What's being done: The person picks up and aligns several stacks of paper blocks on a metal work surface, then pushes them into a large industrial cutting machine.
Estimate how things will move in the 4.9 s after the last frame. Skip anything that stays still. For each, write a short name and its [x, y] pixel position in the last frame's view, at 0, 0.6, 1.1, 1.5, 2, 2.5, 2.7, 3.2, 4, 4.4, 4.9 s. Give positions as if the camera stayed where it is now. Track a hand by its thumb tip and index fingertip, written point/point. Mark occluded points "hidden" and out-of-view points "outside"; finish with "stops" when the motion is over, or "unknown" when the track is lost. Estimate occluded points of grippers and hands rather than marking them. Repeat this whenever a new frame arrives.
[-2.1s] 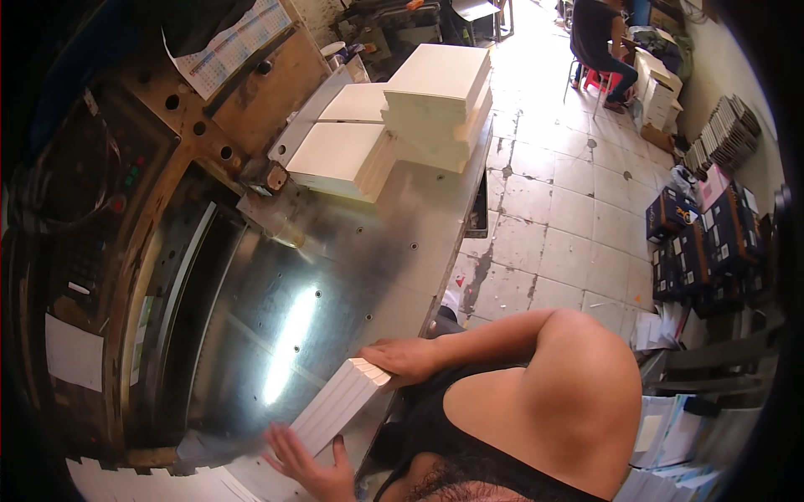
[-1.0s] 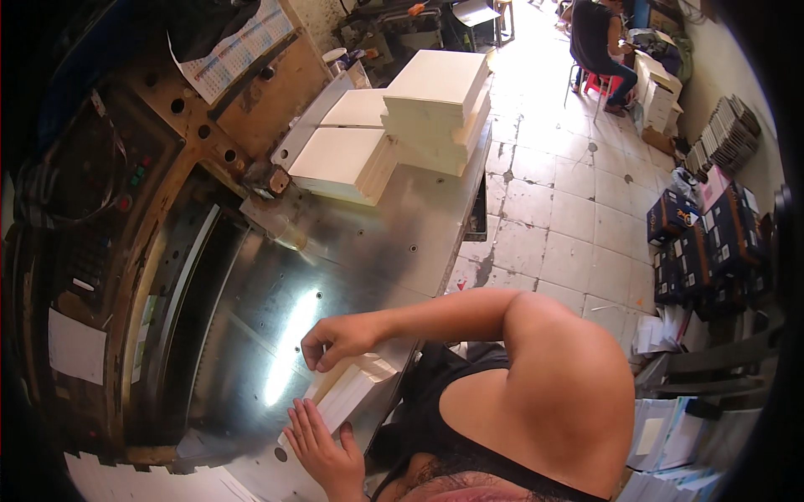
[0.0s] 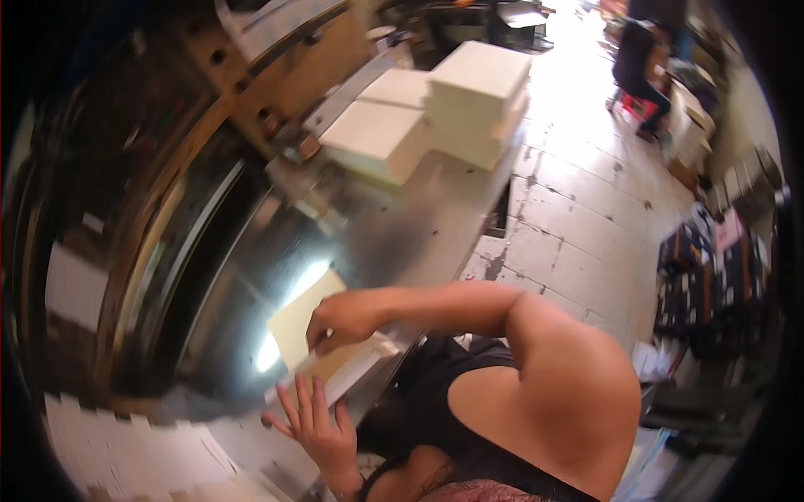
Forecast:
stack of cream paper blocks: [329, 358] [325, 350] [344, 361] [338, 364] [314, 319] [314, 319] [305, 317] [312, 315] [325, 323] [322, 392] [320, 446]
left hand: [340, 403]/[314, 382] [357, 398]/[340, 393] [360, 394]/[342, 395] [360, 395]/[338, 397] [343, 399]/[322, 383] [261, 397]/[254, 382] [249, 370]/[241, 359] [333, 355]/[309, 337] [324, 377]/[301, 363] [319, 436]/[291, 442] [317, 442]/[289, 445]
right hand: [327, 360]/[320, 352] [305, 290]/[278, 277] [352, 339]/[321, 322] [347, 346]/[330, 342] [329, 295]/[308, 258] [373, 305]/[363, 265] [371, 303]/[363, 264] [373, 302]/[367, 265] [346, 297]/[334, 274] [328, 360]/[307, 335] [330, 416]/[303, 393]

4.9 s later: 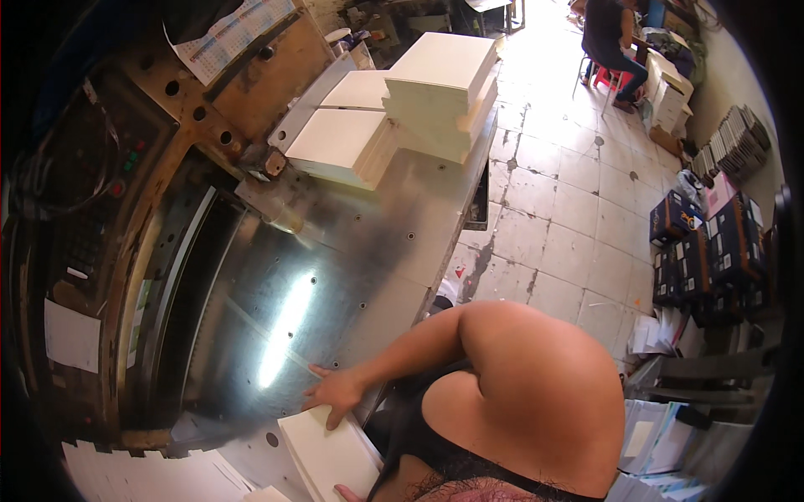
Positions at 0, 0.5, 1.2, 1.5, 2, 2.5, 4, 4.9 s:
stack of cream paper blocks: [329, 457] [307, 407] [307, 391] [321, 404] [356, 385] [366, 348] [379, 371] [377, 385]
left hand: [322, 456]/[298, 461] [311, 448]/[284, 437] [294, 442]/[286, 422] [315, 458]/[286, 432] [334, 445]/[301, 427] [340, 436]/[303, 420] [359, 423]/[341, 420] [368, 429]/[348, 424]
right hand: [331, 429]/[303, 410] [325, 386]/[292, 356] [321, 380]/[301, 351] [344, 394]/[317, 361] [361, 376]/[341, 340] [376, 350]/[348, 315] [385, 364]/[354, 350] [371, 388]/[333, 350]

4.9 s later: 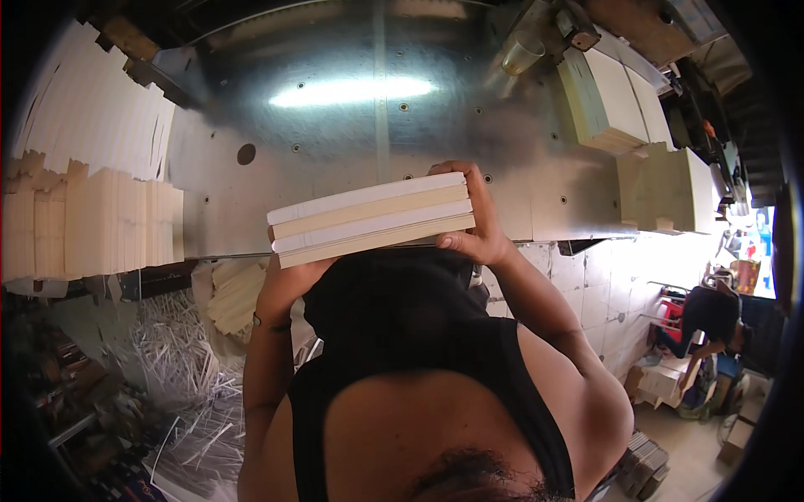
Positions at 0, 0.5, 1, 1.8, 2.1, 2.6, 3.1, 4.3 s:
stack of cream paper blocks: [372, 220] [373, 221] [377, 215] [363, 228] [369, 224] [386, 214] [379, 212] [307, 170]
left hand: [340, 249]/[331, 226] [342, 251]/[330, 224] [341, 252]/[320, 217] [332, 262]/[314, 236] [332, 257]/[309, 229] [328, 258]/[305, 228] [331, 259]/[305, 226] [217, 252]/[236, 241]
right hand: [435, 246]/[439, 175] [437, 241]/[441, 175] [444, 236]/[448, 170] [427, 243]/[427, 175] [430, 245]/[430, 178] [440, 231]/[434, 200] [440, 229]/[438, 171] [387, 154]/[353, 144]

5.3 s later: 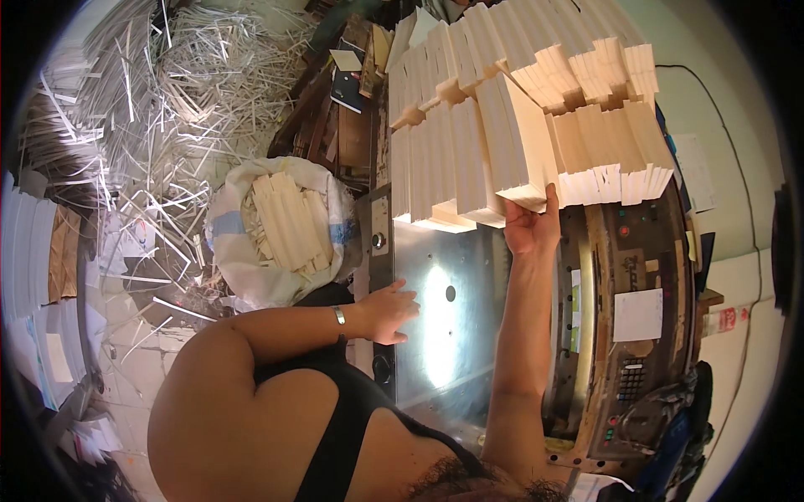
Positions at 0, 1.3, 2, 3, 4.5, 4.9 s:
stack of cream paper blocks: [518, 141] [507, 148] [509, 151] [515, 152] [529, 174] hidden
left hand: [400, 339]/[412, 318] [398, 342]/[411, 318] [447, 268]/[449, 225] [475, 207]/[478, 163] [407, 359]/[441, 337] [410, 347]/[435, 327]
right hand: [552, 187]/[532, 182] [549, 194]/[519, 188] [537, 208]/[518, 198] [530, 207]/[518, 198] [419, 417]/[433, 417] [421, 413]/[435, 412]

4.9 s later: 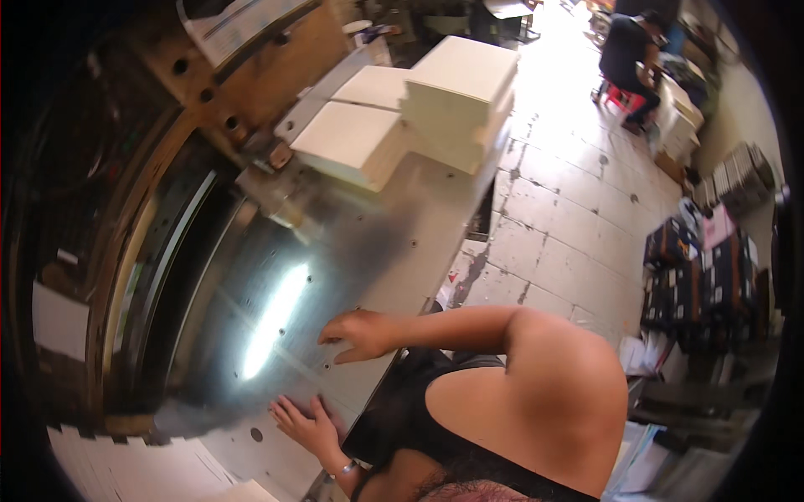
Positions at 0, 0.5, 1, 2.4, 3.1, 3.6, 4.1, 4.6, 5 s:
stack of paper blocks with white spines: [461, 77] [461, 77] [461, 77] [480, 80] [352, 299] [317, 375] [293, 373] [305, 377] [304, 392]
right hand: [343, 360]/[327, 340] [338, 354]/[326, 334] [340, 344]/[327, 325] [503, 84]/[500, 90] [395, 274]/[369, 262] [338, 366]/[326, 333] [344, 369]/[311, 326] [347, 379]/[318, 338] [337, 379]/[293, 351]

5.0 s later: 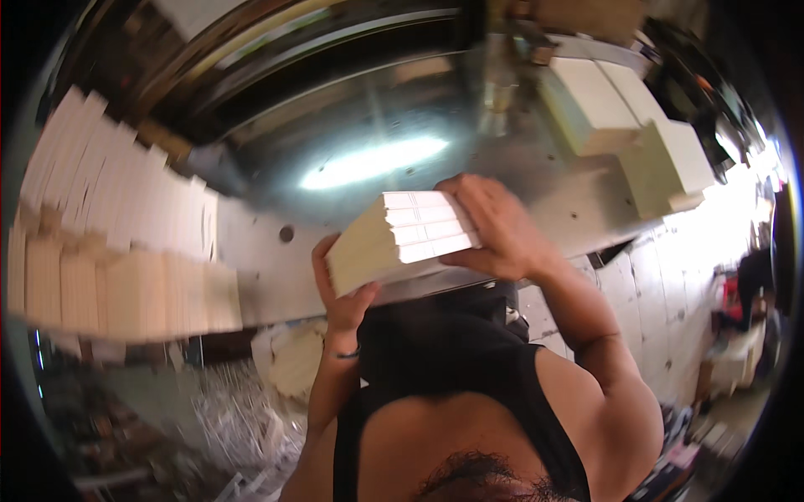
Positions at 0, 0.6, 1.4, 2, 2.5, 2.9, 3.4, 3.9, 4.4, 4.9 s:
stack of paper blocks with white spines: [400, 238] [416, 230] [442, 231] [429, 209] [435, 198] [428, 215] [431, 232] [431, 233] [432, 242] [406, 250]
left hand: [381, 279]/[343, 238] [413, 270]/[382, 229] [416, 274]/[388, 236] [412, 241]/[351, 203] [417, 241]/[392, 208] [402, 255]/[386, 234] [402, 265]/[388, 248] [412, 269]/[400, 248] [411, 277]/[399, 256] [392, 283]/[380, 264]
right hand: [451, 254]/[442, 196] [448, 244]/[411, 200] [523, 210]/[520, 170] [472, 168]/[460, 144] [482, 216]/[489, 179] [470, 231]/[482, 203] [476, 246]/[485, 221] [472, 254]/[473, 214] [473, 262]/[471, 238] [457, 268]/[466, 220]

